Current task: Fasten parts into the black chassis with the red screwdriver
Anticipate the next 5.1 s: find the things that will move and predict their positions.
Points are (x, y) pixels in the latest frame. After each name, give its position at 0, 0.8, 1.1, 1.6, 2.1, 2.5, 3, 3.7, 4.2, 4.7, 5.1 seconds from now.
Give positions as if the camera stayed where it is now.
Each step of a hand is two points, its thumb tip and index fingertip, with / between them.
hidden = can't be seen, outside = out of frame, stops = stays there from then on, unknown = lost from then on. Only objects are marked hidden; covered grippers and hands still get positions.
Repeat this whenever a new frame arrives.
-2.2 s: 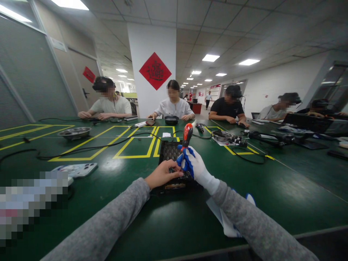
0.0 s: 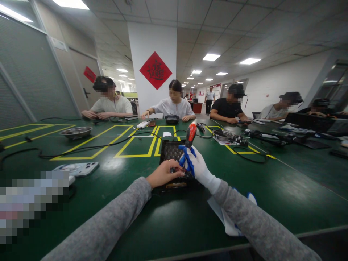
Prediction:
red and black screwdriver: (188, 146) (186, 146) (186, 146) (195, 147) (191, 149) (198, 148) (198, 148) (197, 148) (196, 150) (189, 158) (190, 157)
left hand: (184, 174)/(184, 173) (183, 173)/(183, 173) (183, 171)/(184, 173) (171, 158)/(157, 162) (172, 157)/(162, 163) (173, 163)/(173, 162) (174, 165)/(173, 165) (173, 163)/(172, 167) stops
right hand: (188, 149)/(183, 150) (188, 150)/(183, 148) (189, 149)/(183, 147) (189, 149)/(188, 147) (185, 153)/(184, 151) (196, 146)/(193, 145) (195, 146)/(193, 146) (190, 151)/(188, 147) (188, 153)/(187, 148) (181, 164)/(179, 154) (182, 162)/(179, 161)

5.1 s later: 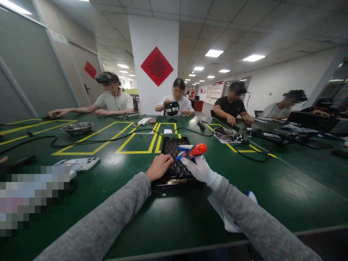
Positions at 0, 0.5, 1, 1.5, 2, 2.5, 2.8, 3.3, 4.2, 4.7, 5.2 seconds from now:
red and black screwdriver: (191, 154) (200, 146) (199, 147) (198, 147) (197, 148) (198, 146) (194, 144) stops
left hand: (173, 160)/(172, 166) (172, 154)/(174, 163) (181, 164)/(185, 172) (182, 167)/(186, 176) (183, 168)/(185, 178) (186, 168)/(185, 168) (188, 169)/(189, 171) (187, 164)/(181, 167) (202, 186)/(203, 188) (202, 187)/(202, 185) (202, 189)/(202, 183)
right hand: (183, 159)/(180, 158) (192, 149)/(191, 142) (198, 146)/(194, 143) (195, 147)/(192, 145) (194, 147)/(190, 145) (195, 146)/(192, 144) (193, 144)/(189, 143) (196, 143)/(193, 143) stops

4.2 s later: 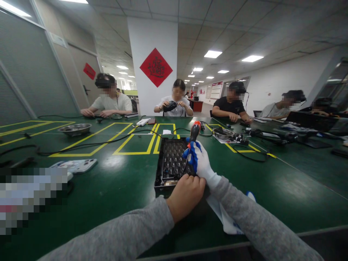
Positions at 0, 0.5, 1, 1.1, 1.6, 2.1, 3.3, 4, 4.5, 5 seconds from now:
left hand: (200, 187)/(201, 188) (199, 188)/(200, 185) (199, 189)/(200, 184) (199, 189)/(200, 184) (198, 189)/(200, 185) (199, 189)/(200, 184) (196, 186)/(198, 184) (198, 187)/(199, 185) (183, 168)/(183, 165) (183, 172)/(183, 172)

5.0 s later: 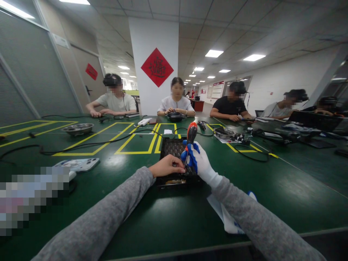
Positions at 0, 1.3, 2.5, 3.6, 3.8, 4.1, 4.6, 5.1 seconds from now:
left hand: (185, 172)/(185, 172) (186, 171)/(185, 171) (185, 172)/(185, 173) (186, 173)/(186, 174) (186, 173)/(184, 172) (185, 172)/(185, 172) (186, 173)/(187, 173) (186, 164)/(185, 173)

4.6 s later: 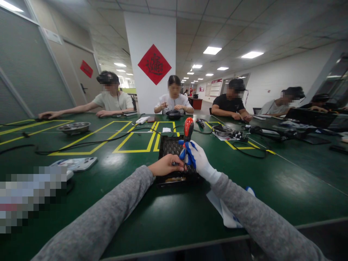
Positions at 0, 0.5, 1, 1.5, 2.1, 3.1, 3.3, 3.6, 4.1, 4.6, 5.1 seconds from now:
left hand: (185, 170)/(186, 170) (185, 161)/(183, 170) (185, 162)/(184, 172) (184, 162)/(184, 171) (184, 170)/(185, 171) (185, 169)/(186, 170) stops

